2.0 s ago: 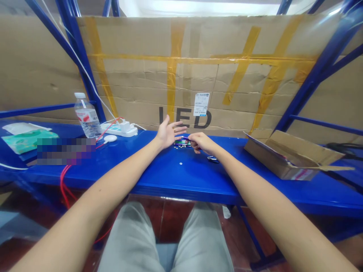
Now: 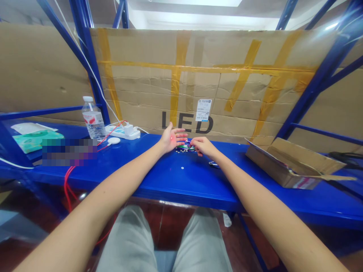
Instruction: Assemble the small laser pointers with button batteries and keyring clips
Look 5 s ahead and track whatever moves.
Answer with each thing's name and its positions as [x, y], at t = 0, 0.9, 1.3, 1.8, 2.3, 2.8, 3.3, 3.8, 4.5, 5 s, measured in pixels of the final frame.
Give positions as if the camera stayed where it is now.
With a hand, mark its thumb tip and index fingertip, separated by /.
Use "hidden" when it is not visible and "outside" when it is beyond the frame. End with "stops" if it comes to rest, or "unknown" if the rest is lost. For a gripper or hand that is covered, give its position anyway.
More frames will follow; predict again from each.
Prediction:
silver laser pointer: hidden hidden hidden hidden hidden hidden [159, 152] [160, 153] [169, 154] [169, 154]
left hand: [171, 121]/[185, 130] [187, 131]/[188, 136] [189, 142]/[189, 142] [183, 138]/[184, 137] [179, 139]/[181, 138] [179, 141]/[180, 143] [165, 145]/[162, 145] [165, 154]/[162, 153] [175, 152]/[172, 153] [166, 155]/[168, 156]
right hand: [191, 144]/[191, 147] [190, 145]/[193, 148] [196, 146]/[193, 139] [197, 142]/[198, 141] [197, 142]/[193, 141] [196, 144]/[191, 144] [203, 145]/[197, 145] [203, 147]/[198, 148] stops

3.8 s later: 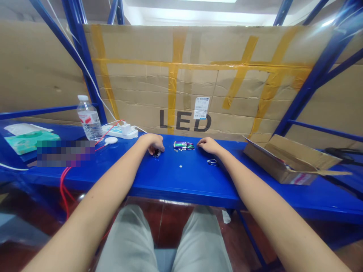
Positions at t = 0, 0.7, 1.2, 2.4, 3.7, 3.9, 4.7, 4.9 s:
silver laser pointer: [158, 152] [168, 153] [168, 153] [183, 159] [180, 148] [182, 148] [187, 148] [188, 148]
left hand: [164, 153]/[160, 152] [174, 150]/[170, 151] [165, 154]/[167, 155] [179, 155]/[179, 156] [176, 150]/[180, 151] [179, 154]/[182, 155] [184, 156]/[185, 157] [183, 154]/[186, 155]
right hand: [201, 145]/[196, 147] [201, 146]/[196, 147] [201, 146]/[196, 147] [200, 142]/[195, 143] [194, 146]/[194, 147] [196, 144]/[193, 144] [195, 149]/[194, 147] [195, 151]/[194, 148]

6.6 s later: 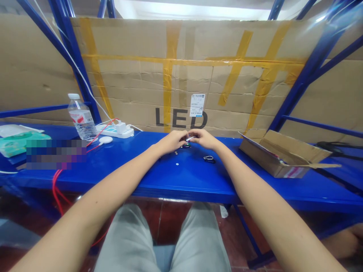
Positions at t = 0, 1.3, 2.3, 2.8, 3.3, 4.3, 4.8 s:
left hand: [186, 142]/[188, 141] [192, 139]/[194, 138] [191, 137]/[192, 138] [190, 135]/[192, 135] [190, 135]/[193, 135] [193, 138]/[195, 136] [191, 141]/[191, 140]
right hand: [190, 141]/[187, 138] [195, 136]/[194, 135] [193, 133]/[196, 134] [194, 131]/[196, 132] [194, 133]/[194, 132] [196, 135]/[195, 135] [190, 134]/[197, 136]

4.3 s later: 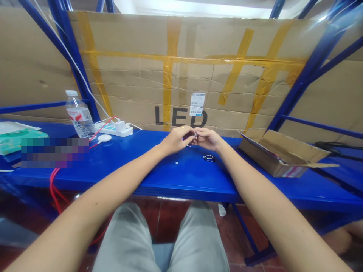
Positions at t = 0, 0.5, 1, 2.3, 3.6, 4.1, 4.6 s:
silver laser pointer: [195, 135] [193, 137] [196, 137] [188, 138] [190, 136] stops
left hand: [193, 137]/[195, 135] [191, 140]/[191, 139] [195, 172]/[201, 167] [186, 134]/[187, 134] [189, 138]/[191, 136] [189, 138]/[191, 136] [187, 140]/[189, 139]
right hand: [196, 134]/[195, 134] [190, 133]/[197, 135] [192, 136]/[193, 133] [188, 142]/[188, 139] [189, 142]/[189, 136] [189, 142]/[188, 136] [191, 140]/[190, 133]

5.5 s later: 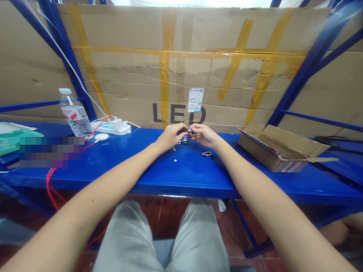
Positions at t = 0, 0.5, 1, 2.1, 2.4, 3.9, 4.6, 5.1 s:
silver laser pointer: [190, 131] [191, 134] [190, 134] [191, 133] [191, 132] [190, 134] [186, 139] [186, 140]
left hand: [186, 133]/[187, 132] [190, 136]/[191, 133] [190, 137]/[191, 134] [188, 132]/[189, 133] [188, 131]/[190, 131] [190, 134]/[191, 132] [177, 138]/[181, 139] [172, 148]/[175, 149]
right hand: [189, 130]/[192, 130] [191, 130]/[193, 130] [189, 129]/[193, 129] [189, 126]/[191, 129] [189, 124]/[191, 129] [189, 128]/[188, 131] [188, 143]/[186, 141] [187, 144]/[186, 143]

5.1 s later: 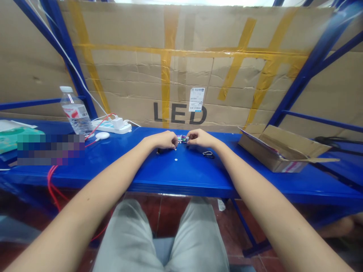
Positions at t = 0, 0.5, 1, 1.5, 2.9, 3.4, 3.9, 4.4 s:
silver laser pointer: [187, 139] [187, 139] [188, 138] [186, 139] [186, 139] [186, 139] [176, 125] [171, 122]
left hand: [173, 147]/[175, 149] [173, 148]/[174, 149] [185, 138]/[188, 139] [180, 139]/[184, 140] [185, 137]/[186, 138] [185, 141]/[186, 141] [176, 121]/[176, 120] [174, 118]/[174, 115]
right hand: [188, 143]/[187, 142] [187, 144]/[187, 142] [188, 144]/[187, 142] [188, 145]/[187, 142] [187, 145]/[186, 142] [185, 145]/[185, 143] [183, 141]/[183, 140] [176, 140]/[176, 142]

